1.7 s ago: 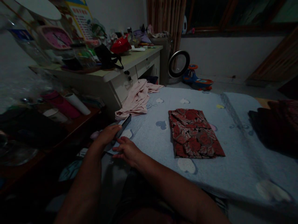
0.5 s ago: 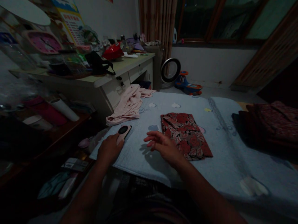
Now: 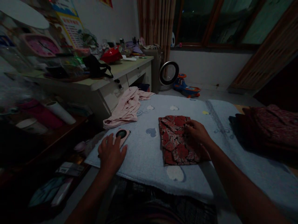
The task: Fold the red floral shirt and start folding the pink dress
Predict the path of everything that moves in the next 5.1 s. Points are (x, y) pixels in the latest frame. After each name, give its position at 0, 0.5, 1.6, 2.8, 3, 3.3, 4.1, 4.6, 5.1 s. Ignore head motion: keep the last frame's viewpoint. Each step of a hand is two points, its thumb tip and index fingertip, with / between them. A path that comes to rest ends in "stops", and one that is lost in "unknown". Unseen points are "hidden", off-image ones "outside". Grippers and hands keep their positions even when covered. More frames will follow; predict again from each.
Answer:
red floral shirt: (181, 140) (180, 140) (182, 139) (179, 138) (180, 138) (179, 132) (175, 131) (174, 133) (173, 134)
left hand: (126, 145)/(122, 138) (171, 159)/(161, 144) (176, 148)/(176, 145) (166, 137)/(162, 130) (164, 133)/(162, 127) (161, 123)/(161, 119) (157, 130)/(153, 118) (151, 134)/(152, 127) (159, 118)/(161, 117)
right hand: (188, 127)/(184, 123) (181, 121)/(178, 115) (179, 120)/(178, 119) (186, 123)/(187, 125) (189, 122)/(187, 122) (194, 122)/(191, 119) (191, 138)/(193, 130) (194, 140)/(197, 131) (191, 127)/(188, 126)

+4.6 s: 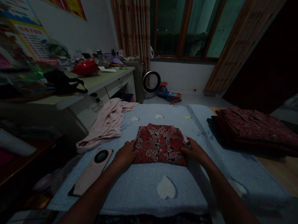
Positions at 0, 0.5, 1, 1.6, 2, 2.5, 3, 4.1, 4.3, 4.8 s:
left hand: (137, 149)/(138, 141) (144, 129)/(147, 128) (145, 129)/(146, 129) (144, 129)/(144, 128) (154, 129)/(159, 127) (158, 132)/(160, 131) (159, 135)/(162, 131) (158, 133)/(161, 130) (157, 137)/(160, 136) (167, 140)/(169, 133)
right hand: (181, 147)/(183, 137) (176, 134)/(174, 133) (176, 132)/(175, 131) (178, 131)/(176, 130) (167, 131)/(163, 131) (167, 132)/(163, 132) (164, 134)/(162, 133) (161, 135)/(161, 133) (161, 135)/(161, 135) (170, 133)/(165, 130)

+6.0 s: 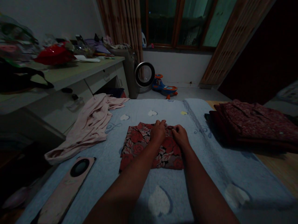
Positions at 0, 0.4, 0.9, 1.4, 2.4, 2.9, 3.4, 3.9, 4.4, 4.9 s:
left hand: (163, 126)/(165, 121) (163, 126)/(164, 122) (163, 127)/(164, 123) (162, 126)/(163, 121) (164, 136)/(166, 128) (166, 137)/(166, 128) (165, 137)/(166, 128) (164, 136)/(166, 128) (159, 131)/(161, 125) (131, 131)/(131, 124)
right hand: (173, 130)/(173, 130) (174, 128)/(174, 132) (176, 127)/(174, 125) (166, 136)/(165, 128) (167, 135)/(168, 127) (174, 131)/(175, 125) (168, 136)/(170, 128) (167, 137)/(164, 129) (164, 141)/(164, 132) (155, 133)/(152, 129)

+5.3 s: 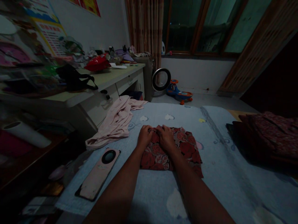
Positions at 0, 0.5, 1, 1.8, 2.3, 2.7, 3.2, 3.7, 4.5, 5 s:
left hand: (152, 131)/(153, 131) (155, 129)/(155, 130) (152, 129)/(153, 129) (151, 131)/(151, 129) (154, 131)/(155, 124) (143, 140)/(145, 137) (144, 147)/(144, 141) (144, 152)/(147, 147) (146, 153)/(148, 150) (146, 153)/(146, 147)
right hand: (160, 132)/(156, 128) (164, 132)/(160, 125) (160, 133)/(156, 127) (157, 136)/(152, 130) (158, 134)/(155, 125) (158, 134)/(154, 133) (158, 133)/(155, 131) (159, 133)/(155, 130) (158, 135)/(153, 131) (155, 138)/(151, 129)

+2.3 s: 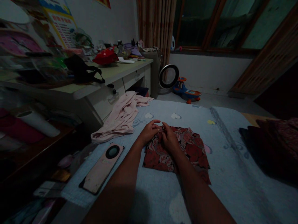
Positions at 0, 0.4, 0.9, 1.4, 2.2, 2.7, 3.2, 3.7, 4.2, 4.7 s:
left hand: (160, 130)/(160, 123) (148, 138)/(149, 136) (148, 146)/(149, 140) (148, 151)/(151, 146) (150, 152)/(151, 149) (149, 152)/(150, 146) (150, 153)/(150, 152) (153, 129)/(153, 131) (156, 129)/(156, 127) (155, 125)/(156, 123)
right hand: (163, 133)/(160, 123) (163, 133)/(159, 132) (163, 133)/(160, 130) (164, 132)/(161, 129) (163, 134)/(158, 130) (159, 138)/(156, 128) (156, 140)/(153, 130) (156, 140)/(152, 132) (163, 136)/(158, 128) (160, 137)/(157, 127)

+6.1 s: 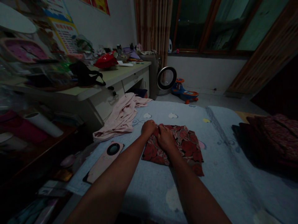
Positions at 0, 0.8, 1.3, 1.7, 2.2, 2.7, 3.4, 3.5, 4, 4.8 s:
left hand: (155, 124)/(155, 125) (167, 141)/(168, 135) (168, 135)/(172, 135) (170, 135)/(173, 133) (172, 140)/(176, 136) (187, 142)/(189, 132) (179, 132)/(182, 129) (171, 125)/(173, 122) (164, 126)/(165, 123) (179, 138)/(177, 129)
right hand: (160, 134)/(158, 127) (182, 135)/(178, 134) (179, 138)/(175, 136) (178, 137)/(175, 134) (181, 140)/(177, 132) (197, 136)/(194, 132) (187, 134)/(183, 130) (181, 136)/(176, 130) (173, 139)/(173, 131) (184, 137)/(184, 129)

